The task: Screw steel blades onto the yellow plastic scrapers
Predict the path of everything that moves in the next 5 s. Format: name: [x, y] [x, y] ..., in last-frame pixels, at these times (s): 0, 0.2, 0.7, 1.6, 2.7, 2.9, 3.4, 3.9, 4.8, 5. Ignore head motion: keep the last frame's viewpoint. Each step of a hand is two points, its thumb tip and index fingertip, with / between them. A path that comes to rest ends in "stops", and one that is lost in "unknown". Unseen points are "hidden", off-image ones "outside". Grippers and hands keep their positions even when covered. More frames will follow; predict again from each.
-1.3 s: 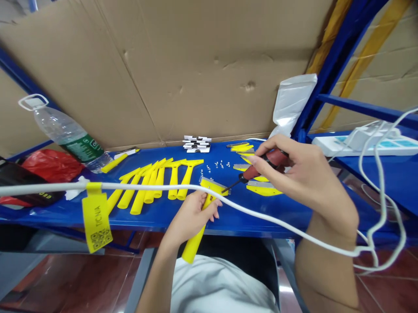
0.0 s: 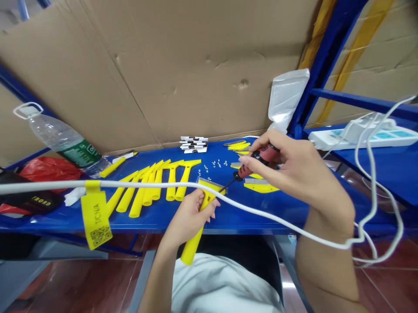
red and black screwdriver: [253, 164] [252, 170] [253, 170] [257, 168] [280, 154] [277, 155] [276, 159] stops
yellow plastic scraper with steel blade: [199, 219] [199, 219] [200, 220] [198, 218] [206, 199] [207, 201] [213, 208] [215, 209] stops
left hand: [220, 201]/[216, 205] [220, 202]/[216, 205] [218, 201]/[217, 204] [218, 198]/[212, 204] [221, 179]/[231, 182] [222, 179]/[233, 185] [241, 191]/[234, 193] [242, 190]/[234, 193] [240, 191]/[233, 190] [238, 190]/[233, 189]
right hand: [242, 163]/[250, 154] [245, 167]/[247, 164] [247, 172]/[243, 160] [246, 161]/[255, 159] [271, 141]/[276, 145] [269, 143]/[276, 146] [260, 153]/[272, 151] [260, 153]/[270, 152] [261, 149]/[274, 152] [262, 148]/[275, 152]

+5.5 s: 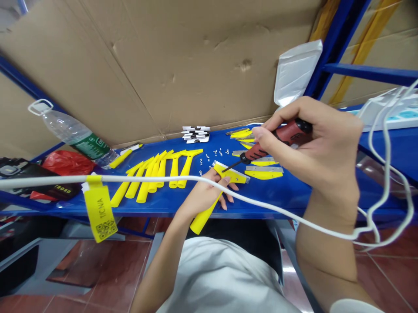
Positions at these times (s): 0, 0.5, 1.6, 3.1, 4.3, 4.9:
red and black screwdriver: [269, 143] [264, 146] [263, 146] [260, 143] [261, 145] [261, 147]
right hand: [256, 132]/[269, 135] [244, 141]/[260, 140] [255, 139]/[261, 119] [253, 140]/[260, 131] [255, 139]/[265, 132] [256, 146]/[266, 130]

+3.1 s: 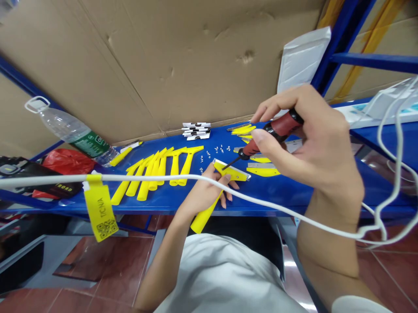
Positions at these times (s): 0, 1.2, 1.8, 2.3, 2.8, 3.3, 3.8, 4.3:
red and black screwdriver: [264, 139] [265, 141] [265, 143] [264, 141] [264, 142] [266, 144] [268, 147] [264, 142]
right hand: [256, 135]/[264, 125] [258, 135]/[270, 126] [259, 142]/[271, 124] [260, 133]/[268, 122] [266, 134]/[272, 121] [270, 137]/[275, 117] [267, 130]/[285, 114] [256, 140]/[269, 124]

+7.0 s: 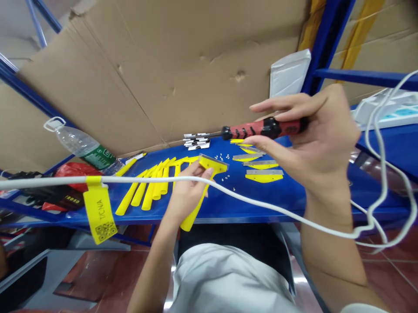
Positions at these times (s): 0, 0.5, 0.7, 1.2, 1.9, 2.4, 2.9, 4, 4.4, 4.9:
red and black screwdriver: [256, 130] [247, 129] [245, 123] [275, 120] [305, 108] [304, 111] [304, 109] [302, 112] stops
yellow plastic scraper with steel blade: [201, 191] [214, 164] [221, 158] [225, 144] [254, 119] [252, 122] [253, 122] [250, 125] stops
left hand: [216, 170]/[215, 171] [226, 135]/[225, 137] [240, 133]/[238, 132] [222, 135]/[220, 136] [242, 194]/[235, 174] [249, 188]/[230, 167] [238, 179]/[224, 161] [243, 189]/[229, 169] [243, 185]/[229, 166] [240, 183]/[224, 165]
right hand: [244, 142]/[278, 124] [242, 143]/[254, 125] [246, 141]/[251, 120] [260, 132]/[265, 123] [283, 114]/[282, 109] [286, 118]/[281, 111] [288, 114]/[283, 111] [288, 122]/[279, 114] [283, 120]/[277, 113] [280, 119]/[277, 115]

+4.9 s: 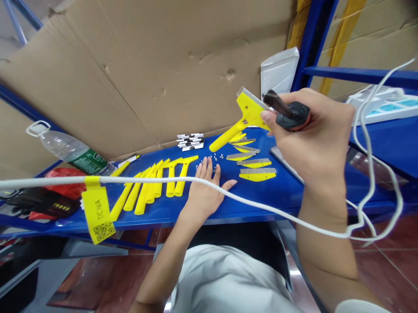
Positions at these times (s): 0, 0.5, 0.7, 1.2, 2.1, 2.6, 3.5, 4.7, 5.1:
red and black screwdriver: [288, 111] [287, 112] [286, 114] [285, 113] [285, 114] [284, 113] [281, 114] stops
left hand: [233, 182]/[218, 165] [233, 186]/[218, 169] [232, 188]/[216, 170] [226, 182]/[210, 170] [230, 185]/[213, 170] [228, 183]/[215, 168] [232, 188]/[219, 169] stops

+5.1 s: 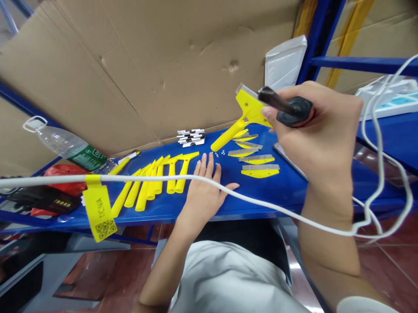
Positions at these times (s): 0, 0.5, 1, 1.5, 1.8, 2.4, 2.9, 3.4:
red and black screwdriver: [288, 107] [292, 105] [290, 107] [290, 107] [289, 108] [313, 102] [303, 105] [254, 140]
yellow plastic scraper with steel blade: [240, 124] [240, 124] [239, 125] [239, 124] [239, 125] [233, 134] [228, 148] [224, 166]
left hand: [238, 184]/[223, 164] [242, 175]/[223, 159] [240, 174]/[218, 160] [239, 175]/[217, 159] [241, 180]/[219, 161] [220, 165]/[207, 143] [225, 168]/[224, 155] [220, 177]/[222, 169]
right hand: [268, 113]/[267, 111] [265, 114]/[265, 111] [266, 114]/[266, 113] [273, 116]/[265, 112] [275, 116]/[266, 112] [262, 115]/[260, 108] [259, 121]/[255, 118] [266, 147]/[268, 150]

